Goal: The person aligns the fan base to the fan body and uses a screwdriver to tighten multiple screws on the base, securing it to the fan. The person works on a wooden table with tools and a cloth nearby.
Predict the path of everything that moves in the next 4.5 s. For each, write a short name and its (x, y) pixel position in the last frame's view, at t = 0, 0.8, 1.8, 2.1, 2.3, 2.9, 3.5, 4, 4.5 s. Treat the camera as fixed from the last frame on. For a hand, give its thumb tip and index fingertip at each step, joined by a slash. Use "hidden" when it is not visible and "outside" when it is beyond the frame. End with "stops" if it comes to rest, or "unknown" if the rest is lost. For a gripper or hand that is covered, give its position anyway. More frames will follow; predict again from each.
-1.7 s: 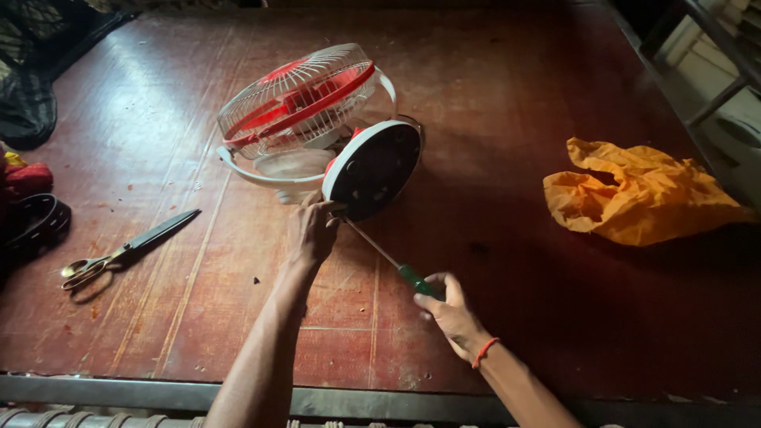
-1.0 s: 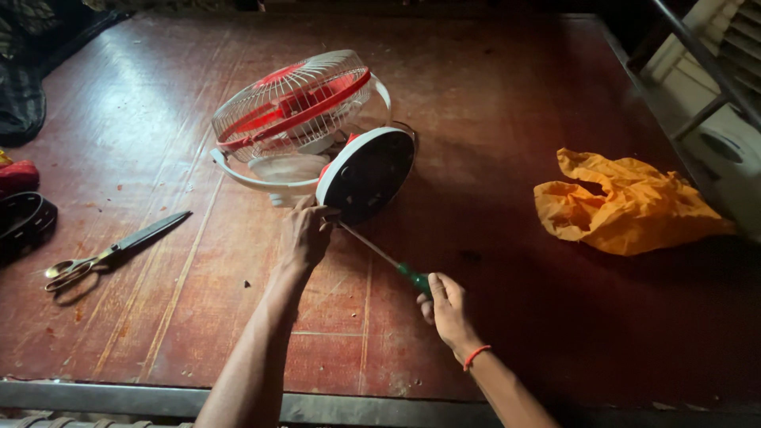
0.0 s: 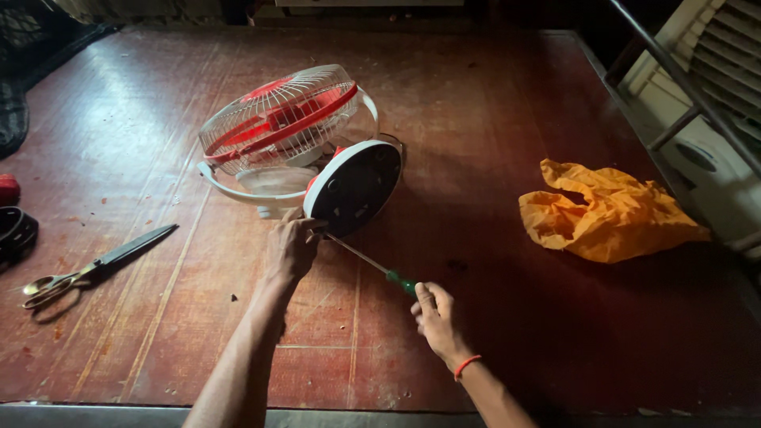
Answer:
green-handled screwdriver: (389, 275) (386, 276) (386, 275) (383, 276) (383, 276) (376, 284) (374, 288) (375, 288) (367, 296)
left hand: (318, 237)/(325, 222) (316, 236)/(324, 218) (318, 230)/(324, 221) (317, 231)/(321, 217) (312, 233)/(316, 212) (312, 208)/(302, 186) stops
right hand: (419, 285)/(415, 295) (407, 298)/(415, 291) (405, 295)/(414, 288) (409, 289)/(409, 299) (398, 303)/(408, 293) (396, 299)/(398, 314) (394, 298)/(394, 314) (391, 306)/(383, 294) (367, 316)/(376, 310)

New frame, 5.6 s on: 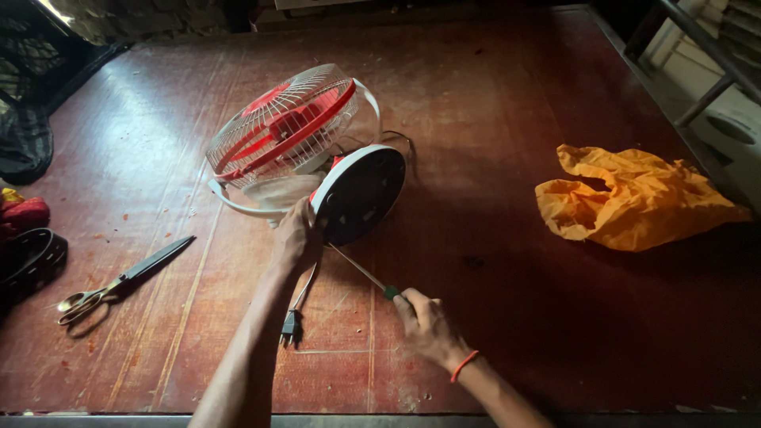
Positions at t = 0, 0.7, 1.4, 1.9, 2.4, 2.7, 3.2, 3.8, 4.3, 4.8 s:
green-handled screwdriver: (389, 291) (390, 299) (406, 330) (406, 330) (406, 330) (406, 330) (406, 330) (406, 330) (406, 330) (404, 321)
left hand: (323, 216)/(313, 199) (324, 217)/(314, 204) (330, 238)/(317, 222) (336, 248)/(323, 236) (341, 252)/(330, 236) (345, 246)/(338, 235) (351, 255)/(343, 244) (360, 262)/(353, 267) (354, 258)/(346, 256) (358, 250)/(343, 251)
right hand: (400, 301)/(401, 317) (400, 299)/(399, 324) (438, 307)/(442, 295) (480, 263)/(477, 259) (391, 261)/(396, 248) (371, 256)/(372, 247) (377, 255)/(372, 245) (371, 251)/(370, 241) (370, 252)/(370, 245) (416, 344)/(413, 319)

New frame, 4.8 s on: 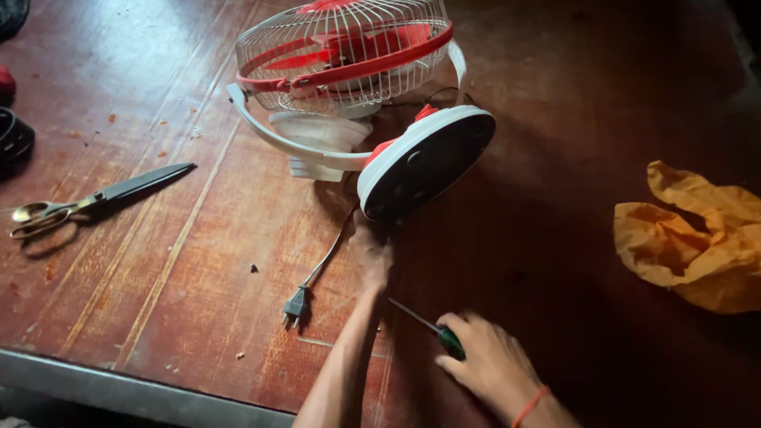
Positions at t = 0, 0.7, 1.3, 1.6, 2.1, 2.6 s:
green-handled screwdriver: (442, 333) (468, 305) (449, 304) (450, 302) stops
left hand: (392, 227)/(374, 223) (382, 223)/(375, 215) (392, 224)/(391, 227) stops
right hand: (443, 355)/(443, 324) (463, 305)/(463, 320) (441, 303)/(441, 310) (441, 301)/(443, 311) (435, 299)/(436, 312) (438, 297)/(435, 313)

